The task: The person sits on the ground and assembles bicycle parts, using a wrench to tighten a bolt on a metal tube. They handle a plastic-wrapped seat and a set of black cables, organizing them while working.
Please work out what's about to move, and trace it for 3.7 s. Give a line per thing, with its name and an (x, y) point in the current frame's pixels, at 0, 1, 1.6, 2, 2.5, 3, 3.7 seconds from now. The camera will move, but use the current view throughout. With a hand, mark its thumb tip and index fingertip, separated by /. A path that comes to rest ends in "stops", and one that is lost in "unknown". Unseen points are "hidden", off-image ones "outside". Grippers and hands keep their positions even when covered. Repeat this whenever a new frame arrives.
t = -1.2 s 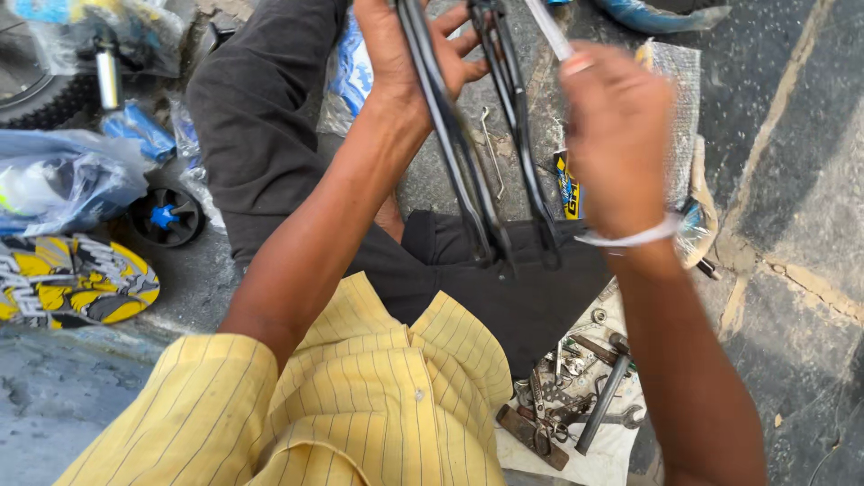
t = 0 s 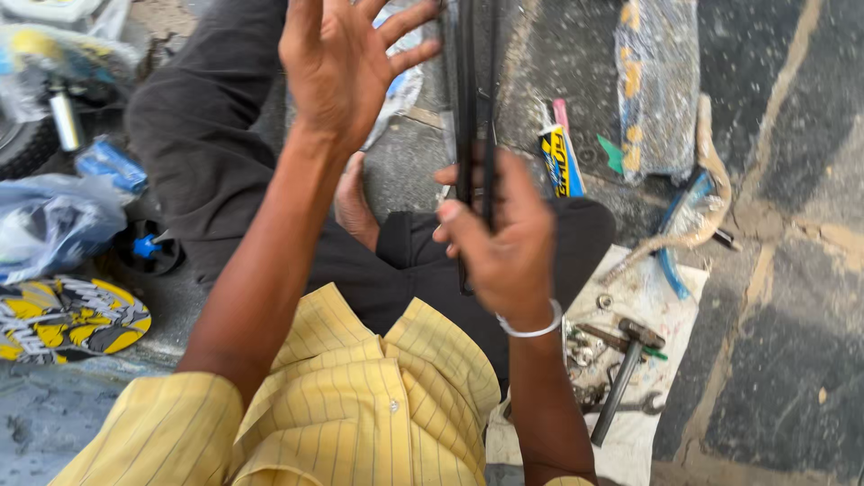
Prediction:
black metal bicycle rack: (473, 121) (395, 210) (460, 157) (478, 131) (470, 117) (474, 119) (463, 135)
large silver open-end wrench: hidden hidden (601, 406) (801, 207) (533, 83) (662, 142) (491, 100)
left hand: outside (427, 143)/(420, 126) (375, 57)/(474, 38) (379, 51)/(458, 6) (361, 54)/(467, 3) (375, 50)/(466, 15) (387, 48)/(435, 48)
right hand: (440, 199)/(459, 146) (601, 351)/(605, 337) (606, 426)/(617, 421) (725, 296)/(714, 305) (515, 149)/(517, 166) (548, 148)/(544, 148) (499, 145)/(504, 169)

